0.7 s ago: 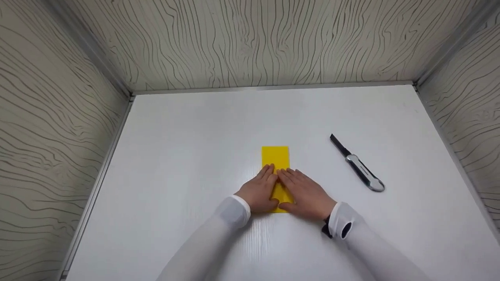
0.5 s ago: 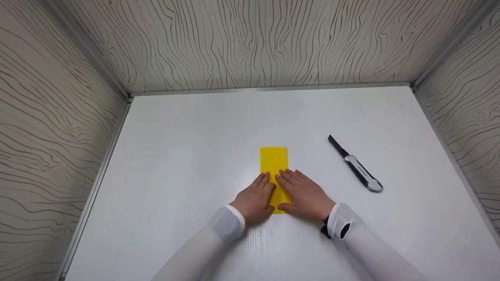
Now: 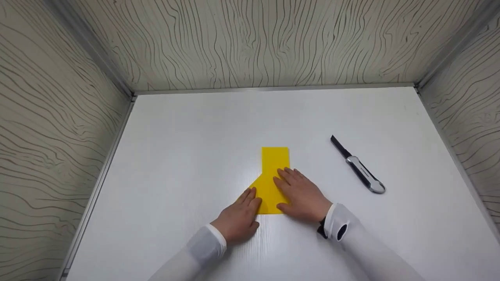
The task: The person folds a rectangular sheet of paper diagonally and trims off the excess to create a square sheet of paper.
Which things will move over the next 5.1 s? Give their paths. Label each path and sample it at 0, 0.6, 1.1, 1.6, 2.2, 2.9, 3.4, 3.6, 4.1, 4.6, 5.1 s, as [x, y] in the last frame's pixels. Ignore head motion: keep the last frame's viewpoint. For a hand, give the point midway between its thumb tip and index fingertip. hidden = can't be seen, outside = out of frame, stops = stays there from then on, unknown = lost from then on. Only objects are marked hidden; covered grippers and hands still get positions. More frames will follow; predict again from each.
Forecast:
yellow rectangular paper strip: [277, 179] [289, 175] [318, 177] [325, 178] stops
yellow square paper with diagonal crease: [259, 187] [259, 187] [259, 187] [259, 187] [271, 190] [273, 189] [278, 191] [277, 189] [276, 178] [271, 177] [272, 179]
left hand: [265, 216] [265, 214] [267, 210] [271, 204] [271, 203] [269, 192] [271, 188] [266, 185] [246, 167] [243, 164] [246, 167]
right hand: [281, 199] [280, 201] [309, 200] [308, 189] [290, 181] [291, 176] [299, 176] [303, 176] [309, 171] [302, 176] [297, 180]

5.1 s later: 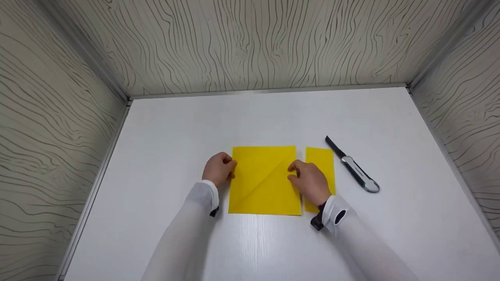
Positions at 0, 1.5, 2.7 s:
left hand: [242, 169] [265, 197] [262, 202]
right hand: [293, 181] [293, 177] [269, 193]

